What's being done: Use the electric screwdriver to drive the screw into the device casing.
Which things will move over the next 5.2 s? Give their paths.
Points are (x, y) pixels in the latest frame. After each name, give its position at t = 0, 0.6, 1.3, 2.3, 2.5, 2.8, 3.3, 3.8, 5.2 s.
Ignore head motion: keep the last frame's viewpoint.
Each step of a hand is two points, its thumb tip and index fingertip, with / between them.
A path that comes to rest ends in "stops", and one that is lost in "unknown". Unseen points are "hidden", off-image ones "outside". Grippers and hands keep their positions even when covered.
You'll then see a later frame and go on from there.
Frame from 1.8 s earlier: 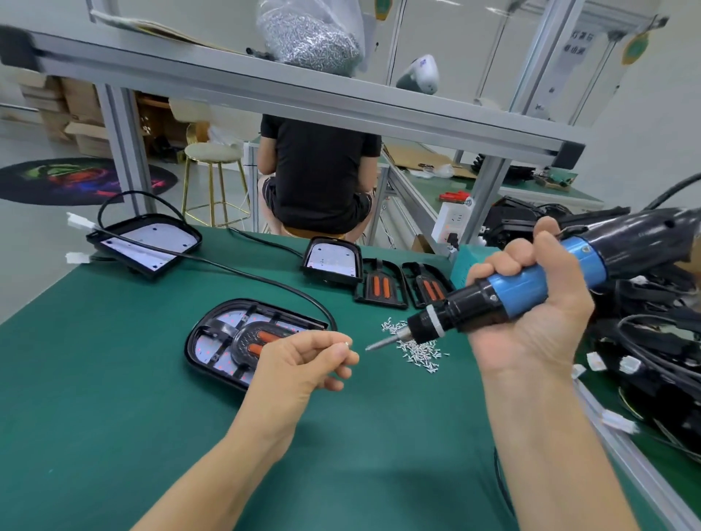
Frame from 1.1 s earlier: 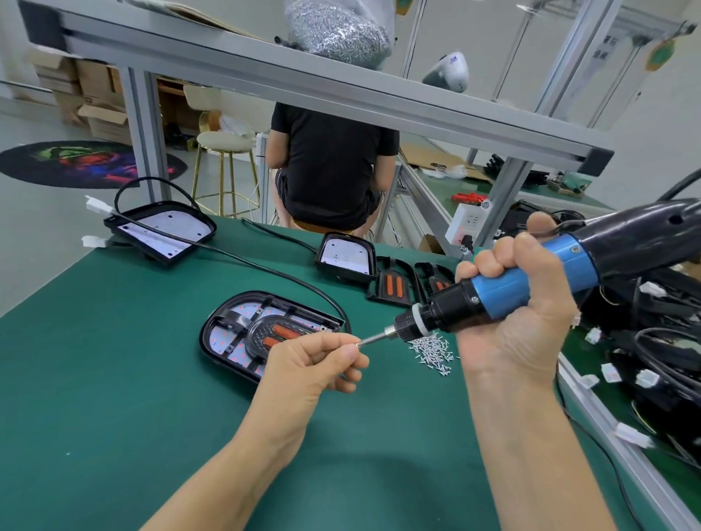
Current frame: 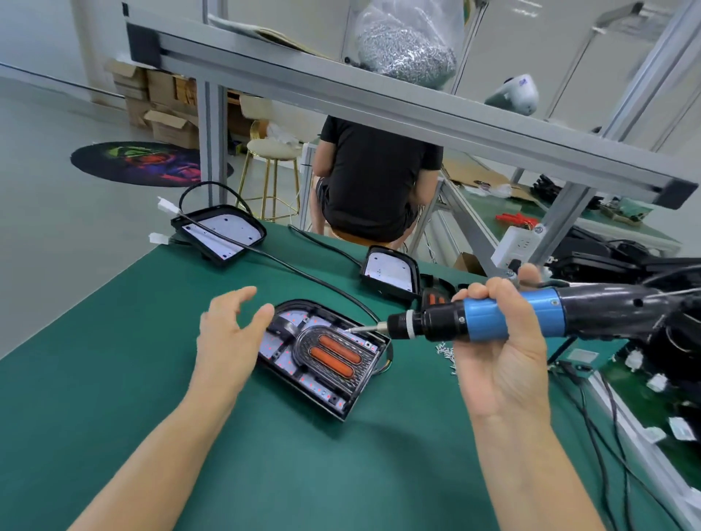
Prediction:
blue and black electric screwdriver: (526, 314) (438, 270) (435, 265) (417, 256) (416, 252) (414, 250) (402, 242) (393, 243) (640, 389)
black device casing with orange strips and cable: (323, 356) (327, 350) (332, 352) (331, 353) (333, 354) (335, 354) (333, 356) (335, 357) (342, 363)
small silver screw: (348, 331) (314, 309) (318, 310) (314, 312) (313, 311) (317, 313) (313, 316) hidden hidden
left hand: (269, 305)/(260, 289) (303, 304)/(279, 320) (311, 308)/(294, 300) (311, 310)/(296, 300) (310, 312)/(295, 300) (311, 311)/(297, 301) (310, 312)/(296, 305) (307, 311)/(294, 306) (303, 312)/(290, 299)
right hand: (483, 281)/(519, 266) (394, 252)/(427, 233) (395, 249)/(425, 228) (374, 252)/(398, 224) (372, 248)/(395, 221) (368, 249)/(390, 221) (356, 245)/(382, 216) (345, 255)/(367, 236) (594, 351)/(643, 345)

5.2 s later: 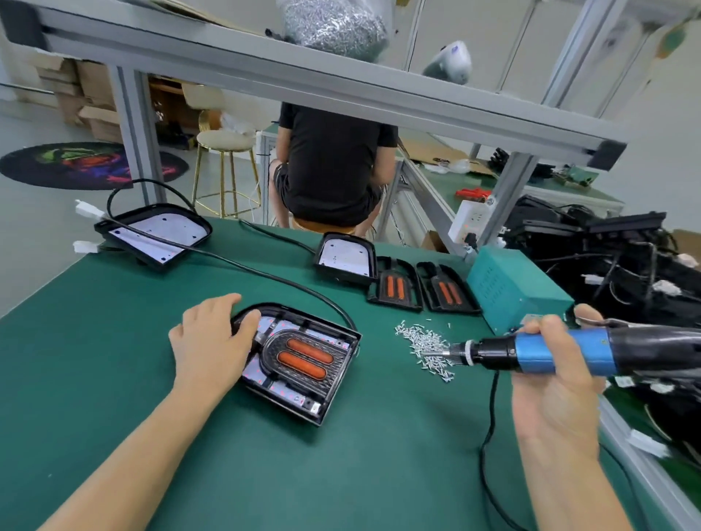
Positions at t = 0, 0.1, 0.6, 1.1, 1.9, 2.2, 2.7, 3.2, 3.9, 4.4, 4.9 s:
blue and black electric screwdriver: (580, 351) (594, 359) (630, 383) (639, 393) (663, 388) (672, 370) (629, 348) (606, 339) (486, 314) (456, 293) (446, 291)
small silver screw: hidden hidden hidden hidden (455, 362) (427, 343) (401, 343) (386, 344) (324, 323) (336, 340) (333, 343)
left hand: (252, 310)/(238, 298) (286, 305)/(281, 286) (424, 363)/(433, 358) (430, 355)/(427, 364) (455, 359)/(464, 354) (422, 351)/(432, 338) (400, 350)/(411, 337) (383, 349)/(395, 338) (321, 327)/(330, 325) (330, 335)/(332, 344) (326, 334)/(328, 343)
right hand: (538, 319)/(581, 309) (547, 325)/(591, 316) (577, 343)/(628, 339) (589, 357)/(634, 349) (613, 342)/(667, 340) (652, 328)/(680, 316) (605, 303)/(636, 285) (578, 301)/(606, 278) (452, 279)/(481, 273) (411, 279)/(441, 258) (400, 277)/(424, 266)

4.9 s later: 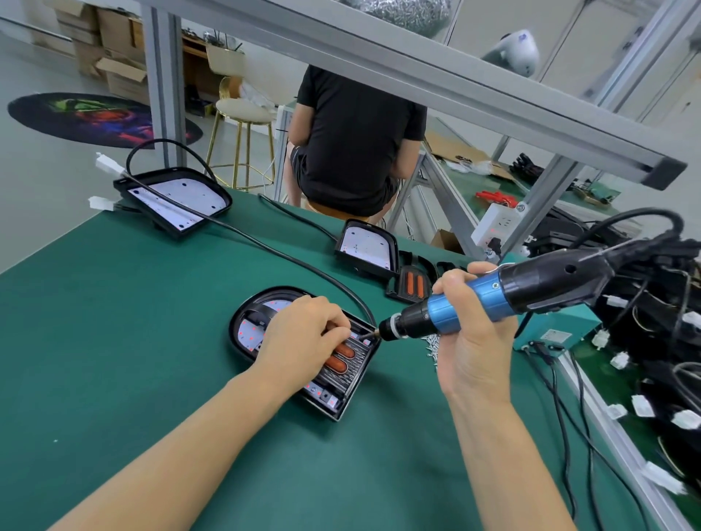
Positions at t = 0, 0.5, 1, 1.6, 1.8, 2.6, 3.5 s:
blue and black electric screwdriver: (491, 298) (511, 314) (627, 384) (644, 413) (652, 416) outside (658, 371)
left hand: (347, 326)/(348, 335) (344, 326)/(348, 336) (446, 360)/(458, 362) (430, 373)/(438, 381) (447, 378)/(456, 382) (477, 371)/(489, 367) (362, 322)/(372, 324)
right hand: (441, 277)/(470, 268) (468, 287)/(503, 264) (589, 344)/(626, 337) (594, 367)/(639, 366) (613, 370)/(653, 369) (699, 375)/outside (612, 327)/(648, 311)

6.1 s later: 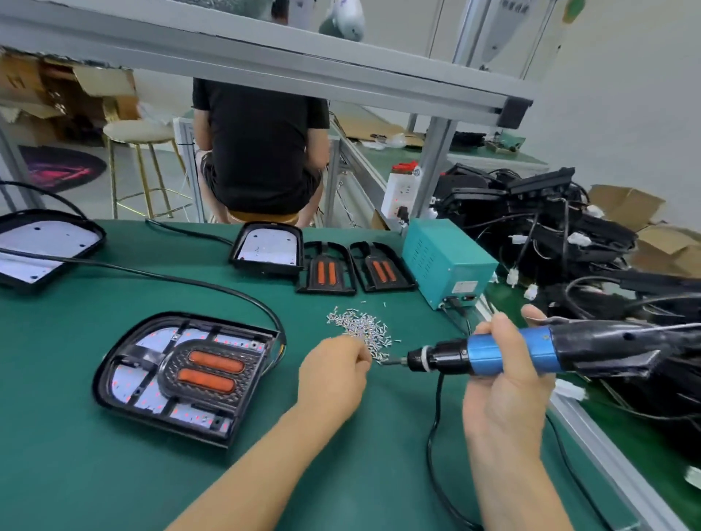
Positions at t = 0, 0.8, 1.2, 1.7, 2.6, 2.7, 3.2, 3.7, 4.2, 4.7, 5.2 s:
blue and black electric screwdriver: (531, 350) (519, 355) (516, 352) (486, 343) (405, 316) (404, 316) (405, 317) (397, 318) (382, 315) (360, 314) (321, 313)
small silver screw: hidden (365, 364) (366, 359) (327, 364) (214, 377) (215, 377) (218, 378) (214, 384) (202, 379) (181, 420) (179, 435)

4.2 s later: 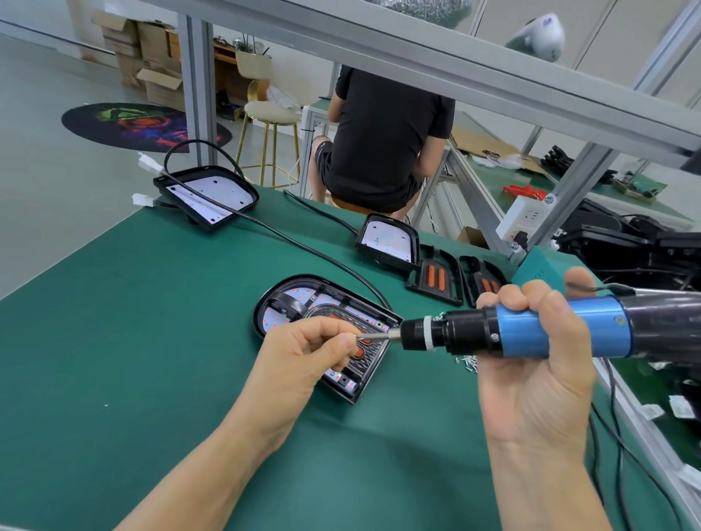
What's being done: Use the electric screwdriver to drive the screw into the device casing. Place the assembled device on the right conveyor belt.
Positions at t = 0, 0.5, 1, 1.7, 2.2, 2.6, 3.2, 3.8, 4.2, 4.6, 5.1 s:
blue and black electric screwdriver: (567, 330) (539, 323) (491, 312) (440, 281) (438, 290) (429, 292) (401, 285) (652, 297) (580, 406) (558, 417) (554, 397)
black device casing with orange strips and cable: (329, 331) (329, 331) (329, 331) (329, 331) (329, 331) (329, 331) (334, 331) (342, 335) stops
small silver screw: (356, 337) (349, 365) (344, 376) hidden hidden hidden hidden hidden hidden hidden hidden
left hand: (353, 341)/(361, 343) (313, 371)/(325, 321) (302, 384)/(318, 380) (301, 368)/(314, 380) (309, 372)/(316, 379) (315, 374)/(318, 377) (315, 380)/(319, 380) (292, 343)/(296, 328) (301, 342)/(302, 326) stops
right hand: (532, 294)/(575, 272) (495, 295)/(529, 270) (440, 300)/(471, 269) (390, 289)/(412, 249) (373, 308)/(407, 282) (365, 315)/(391, 270) (345, 321)/(362, 284) (596, 271)/(613, 267) (534, 370)/(581, 373) (558, 393)/(523, 363) (426, 302)/(443, 305)

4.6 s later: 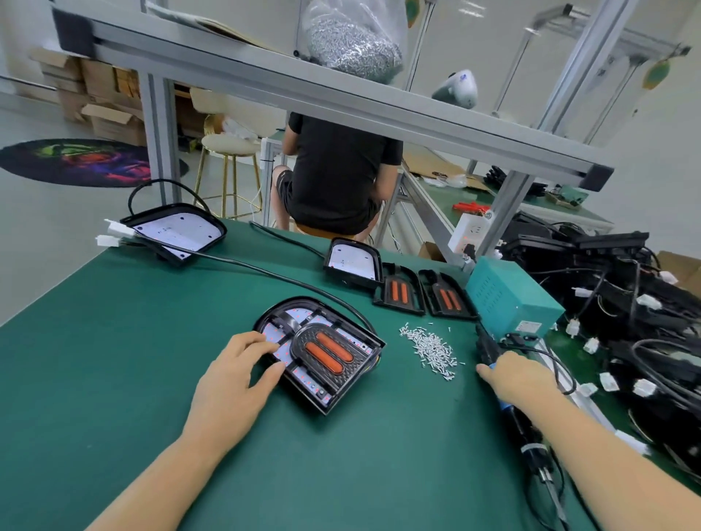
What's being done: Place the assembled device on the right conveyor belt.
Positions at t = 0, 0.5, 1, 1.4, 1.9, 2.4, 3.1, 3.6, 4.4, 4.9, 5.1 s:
blue and black electric screwdriver: (513, 405) (507, 387) stops
black device casing with orange strips and cable: (320, 351) (319, 352) (315, 354) (314, 354) (326, 335) (389, 253) outside outside outside outside outside
left hand: (279, 361)/(279, 347) (276, 363)/(278, 348) (227, 279)/(246, 252) (218, 268)/(229, 262) (218, 252)/(227, 255) (325, 229)/(347, 222) (653, 308)/(679, 290) outside outside outside outside
right hand: (510, 383)/(480, 361) (389, 315)/(406, 316) (326, 338)/(342, 348) (327, 339)/(336, 353) (344, 325)/(343, 344) (428, 255)/(417, 272) outside outside outside outside outside

